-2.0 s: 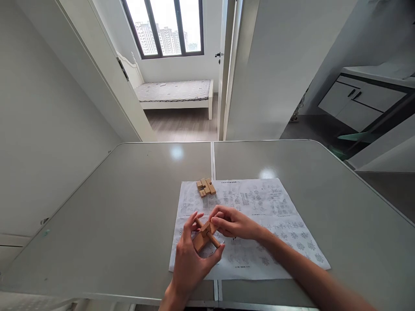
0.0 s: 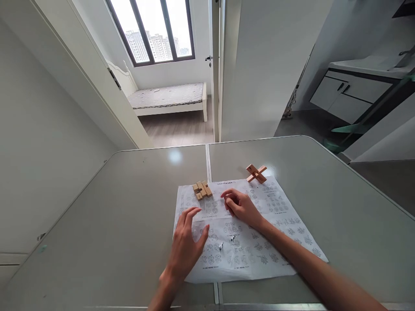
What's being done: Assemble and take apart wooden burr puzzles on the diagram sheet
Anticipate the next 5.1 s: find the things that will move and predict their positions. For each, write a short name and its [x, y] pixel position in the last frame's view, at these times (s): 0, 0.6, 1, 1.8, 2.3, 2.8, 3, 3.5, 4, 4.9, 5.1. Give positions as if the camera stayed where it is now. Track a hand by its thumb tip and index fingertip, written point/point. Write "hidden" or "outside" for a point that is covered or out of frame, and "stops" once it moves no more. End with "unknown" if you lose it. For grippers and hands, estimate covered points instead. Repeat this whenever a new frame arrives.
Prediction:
light notched wooden piece: [197, 192] [197, 192] [198, 194] [214, 214] [213, 214] [209, 195] [198, 190] [197, 189] [197, 188] [200, 186] [200, 186]
light notched wooden piece: [202, 189] [202, 190] [203, 192] [219, 213] [218, 213] [212, 213] stops
light notched wooden piece: [207, 188] [207, 189] [208, 191] [225, 212] [226, 211] [227, 203] [228, 204] [227, 202] [223, 194] [223, 188] [222, 188]
left hand: [204, 224]/[202, 211] [212, 200]/[200, 180] [210, 198]/[203, 181] [226, 226]/[224, 197] [225, 225]/[222, 206] [213, 197]/[215, 196] [189, 182]/[207, 195] [193, 184]/[205, 186] [197, 183]/[204, 184] [200, 186]/[207, 185] [201, 187]/[208, 185]
right hand: [225, 200]/[221, 200] [224, 201]/[220, 202] [223, 203]/[220, 204] [228, 195]/[225, 196] [224, 222]/[223, 203] [225, 214]/[226, 199] [226, 205]/[223, 196] [225, 195]/[227, 202] [230, 187]/[225, 194] [227, 193]/[224, 188] [226, 194]/[225, 189]

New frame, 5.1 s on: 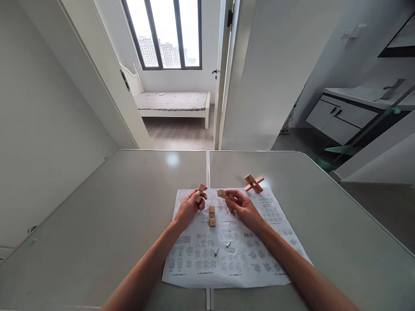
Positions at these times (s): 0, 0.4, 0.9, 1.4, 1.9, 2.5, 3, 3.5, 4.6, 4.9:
light notched wooden piece: [202, 190] [202, 191] [205, 198] hidden hidden hidden hidden hidden [196, 201] [196, 201]
light notched wooden piece: [212, 216] [212, 216] [212, 216] [212, 216] [212, 216] [215, 203] [226, 190] [219, 200] stops
light notched wooden piece: [222, 194] [222, 200] [222, 202] [220, 205] [208, 192] [208, 191] [218, 196] [214, 201] [215, 203] [224, 201]
left hand: [202, 191]/[208, 190] [204, 194]/[207, 196] [200, 200]/[208, 192] [215, 206]/[213, 207] [205, 195]/[205, 195] [202, 192]/[207, 189] [208, 194]/[210, 196] [210, 197]/[212, 198] [215, 201]/[213, 204] [216, 202]/[214, 205]
right hand: [226, 200]/[224, 196] [225, 202]/[223, 198] [225, 204]/[223, 200] [220, 209]/[219, 204] [214, 220]/[218, 214] [216, 212]/[216, 207] [225, 199]/[225, 194] [218, 211]/[216, 204] [221, 211]/[216, 193] [221, 213]/[220, 190]

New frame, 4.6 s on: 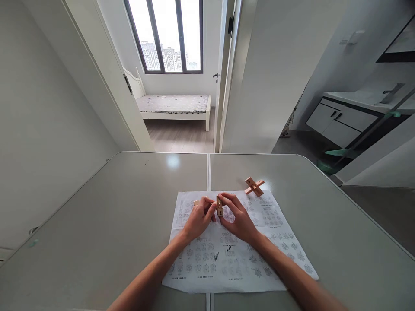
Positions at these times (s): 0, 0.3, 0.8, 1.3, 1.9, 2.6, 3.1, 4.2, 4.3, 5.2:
light notched wooden piece: [220, 207] [220, 206] [219, 209] [218, 208] [220, 207] [219, 217] [218, 222] [218, 215] [218, 214] [206, 204]
light notched wooden piece: [216, 206] [224, 204] [223, 207] [222, 209] [226, 215] [218, 212] [218, 214] [211, 211] [211, 210] [209, 207]
left hand: [216, 204]/[214, 207] [216, 205]/[215, 208] [216, 206]/[215, 211] [218, 210]/[217, 205] [220, 210]/[216, 207] [216, 207]/[215, 210] [216, 208]/[214, 214] [219, 210]/[218, 210] [219, 209]/[217, 206] [202, 194]/[206, 193]
right hand: [222, 214]/[217, 196] [222, 215]/[220, 193] [219, 219]/[218, 199] [220, 216]/[215, 199] [216, 219]/[215, 202] [223, 206]/[224, 210] [222, 210]/[220, 212] [223, 205]/[219, 204] [224, 203]/[219, 202] [215, 215]/[212, 200]

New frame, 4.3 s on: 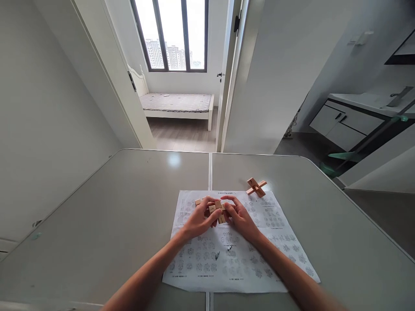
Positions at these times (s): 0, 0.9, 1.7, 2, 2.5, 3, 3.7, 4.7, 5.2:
light notched wooden piece: [198, 202] hidden [220, 205] stops
light notched wooden piece: [220, 213] [208, 202] [209, 204] [209, 205] [208, 205] [210, 207] [210, 208] [205, 209] [208, 199]
light notched wooden piece: [213, 209] [210, 206] [214, 208] [213, 208] [214, 210] [217, 209] [217, 210] [212, 206] [214, 199]
left hand: [221, 208]/[219, 205] [204, 192]/[208, 191] [212, 198]/[214, 192] [210, 197]/[212, 191] [209, 198]/[215, 193] [211, 201]/[213, 192] [212, 202]/[212, 194] [208, 195]/[211, 200] [207, 193]/[211, 206]
right hand: [226, 202]/[221, 201] [216, 214]/[214, 199] [220, 207]/[219, 204] [222, 207]/[221, 204] [225, 204]/[225, 201] stops

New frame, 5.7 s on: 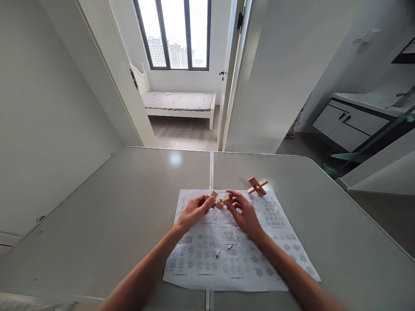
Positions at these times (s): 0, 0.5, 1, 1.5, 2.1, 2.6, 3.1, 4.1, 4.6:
light notched wooden piece: [224, 200] [225, 202] [222, 206] [220, 206] [220, 207] [220, 206] [219, 202] [223, 211] [241, 188]
light notched wooden piece: [213, 198] [219, 206] [214, 208] [217, 210] [217, 211] [216, 204] [216, 206] [220, 213] [237, 191]
light notched wooden piece: [219, 205] [217, 201] [216, 203] [213, 204] [213, 205] [213, 204] [211, 202] [214, 210] [234, 192]
left hand: [214, 197]/[214, 208] [218, 201]/[216, 209] [214, 199]/[215, 200] [223, 219]/[221, 200] [222, 221]/[221, 202] [217, 214]/[218, 198] [225, 216]/[219, 196] [227, 226]/[226, 201] [217, 203]/[215, 196]
right hand: [227, 201]/[225, 195] [226, 206]/[222, 202] [222, 210]/[219, 206] [224, 209]/[220, 206] [224, 211]/[221, 207] [216, 212]/[220, 205] [227, 204]/[224, 199] [226, 205]/[228, 224] [240, 191]/[236, 199]

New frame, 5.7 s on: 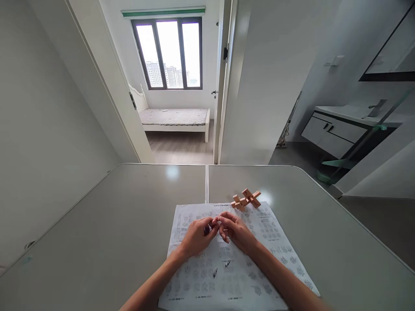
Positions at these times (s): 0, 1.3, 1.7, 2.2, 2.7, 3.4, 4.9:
left hand: [219, 225]/[215, 233] [218, 222]/[213, 241] stops
right hand: [221, 217]/[220, 222] [218, 219]/[219, 223] [219, 219]/[220, 223] [219, 219]/[220, 223] [222, 218]/[222, 222] [231, 220]/[231, 224] [228, 223]/[228, 226]

